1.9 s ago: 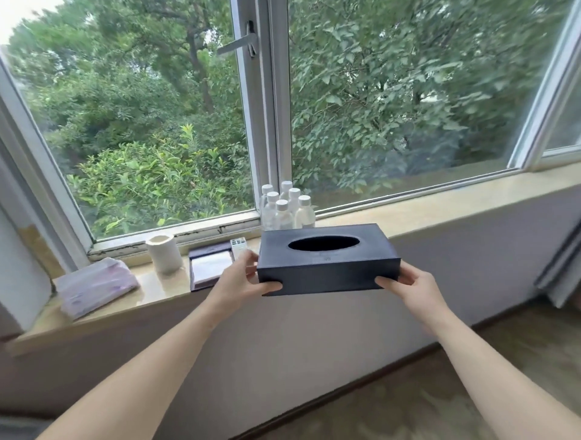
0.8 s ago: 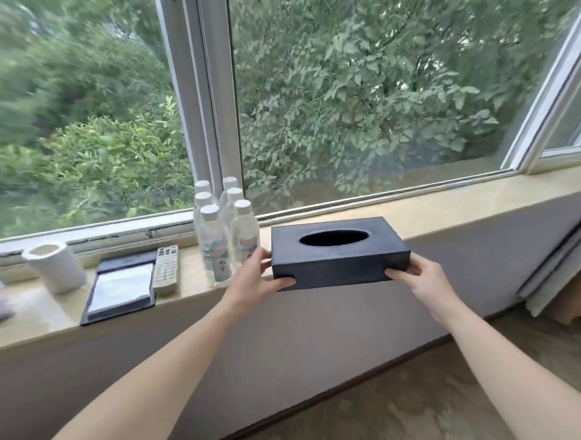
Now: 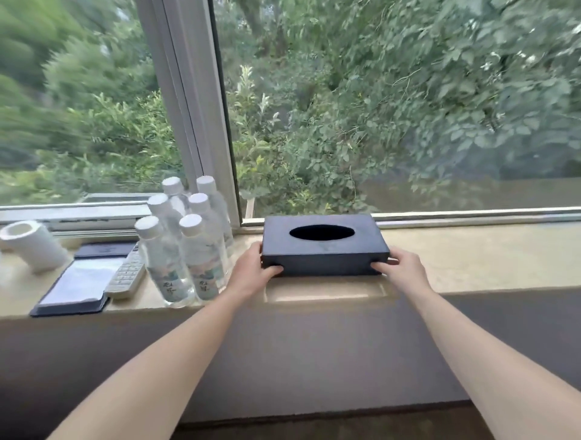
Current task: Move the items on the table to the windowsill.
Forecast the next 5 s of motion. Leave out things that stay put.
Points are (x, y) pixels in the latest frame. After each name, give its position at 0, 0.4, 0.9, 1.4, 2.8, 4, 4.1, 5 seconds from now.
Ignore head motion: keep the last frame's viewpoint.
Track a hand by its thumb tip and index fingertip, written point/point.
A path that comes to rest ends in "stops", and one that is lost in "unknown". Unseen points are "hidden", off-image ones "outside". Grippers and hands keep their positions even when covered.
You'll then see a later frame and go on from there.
left hand: (281, 267)/(268, 246) (281, 263)/(268, 241) (290, 274)/(265, 249) (250, 323)/(249, 294) unknown
right hand: (373, 265)/(371, 251) (372, 259)/(369, 245) (370, 272)/(373, 254) (309, 316)/(319, 295) outside unknown

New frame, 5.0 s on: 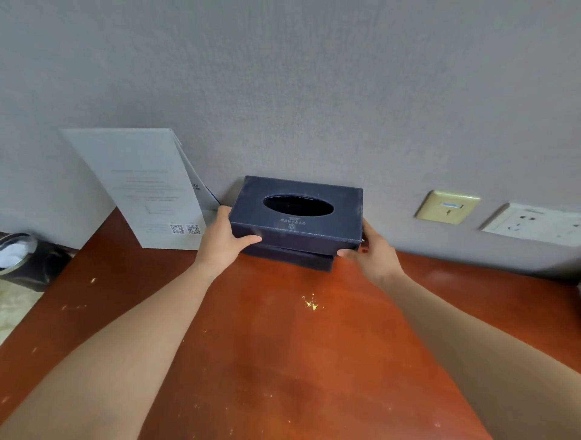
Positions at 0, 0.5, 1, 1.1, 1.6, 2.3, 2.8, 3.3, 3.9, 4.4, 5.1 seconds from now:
dark navy tissue box: (297, 216) (413, 227) outside outside hidden hidden hidden hidden hidden hidden hidden
left hand: (260, 236)/(238, 215) (332, 242)/(317, 213) outside outside unknown
right hand: (340, 252)/(352, 212) (485, 285)/(495, 238) outside unknown

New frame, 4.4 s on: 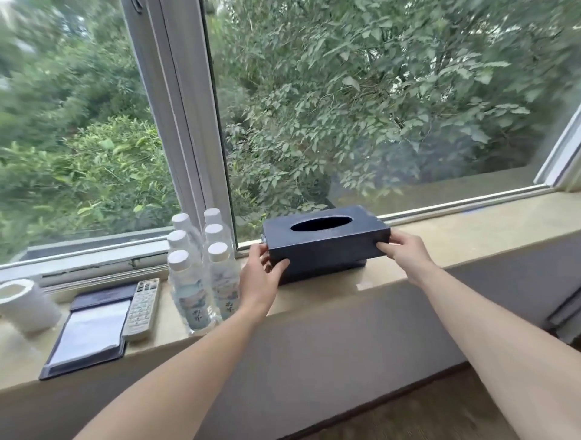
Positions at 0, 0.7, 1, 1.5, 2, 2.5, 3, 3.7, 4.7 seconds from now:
dark navy tissue box: (326, 237) (313, 225) (313, 225) (306, 225) stops
left hand: (285, 261)/(274, 250) (279, 248)/(266, 239) (282, 256)/(263, 236) (293, 292)/(274, 264) (86, 410)/(93, 359) unknown
right hand: (379, 248)/(374, 232) (358, 240)/(353, 226) (355, 241)/(353, 225) (346, 266)/(348, 251) (187, 353)/(189, 331) outside unknown

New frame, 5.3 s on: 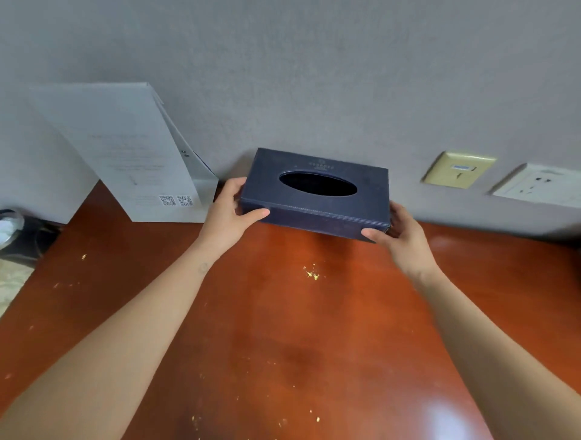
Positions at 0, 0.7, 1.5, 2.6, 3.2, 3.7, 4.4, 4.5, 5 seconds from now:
dark navy tissue box: (316, 193) outside hidden hidden hidden hidden hidden hidden hidden
left hand: (267, 210)/(254, 180) outside unknown
right hand: (361, 234)/(380, 200) outside unknown

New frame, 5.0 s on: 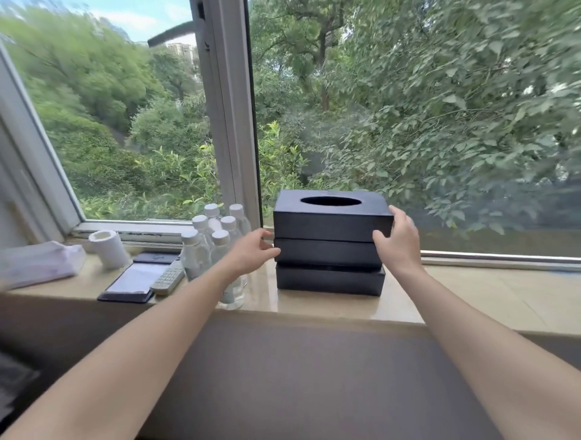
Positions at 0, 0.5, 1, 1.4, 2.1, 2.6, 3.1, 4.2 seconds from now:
left hand: (279, 248)/(273, 236) (186, 234)/(190, 210) outside outside unknown
right hand: (378, 232)/(390, 210) (233, 229)/(228, 208) outside outside outside unknown

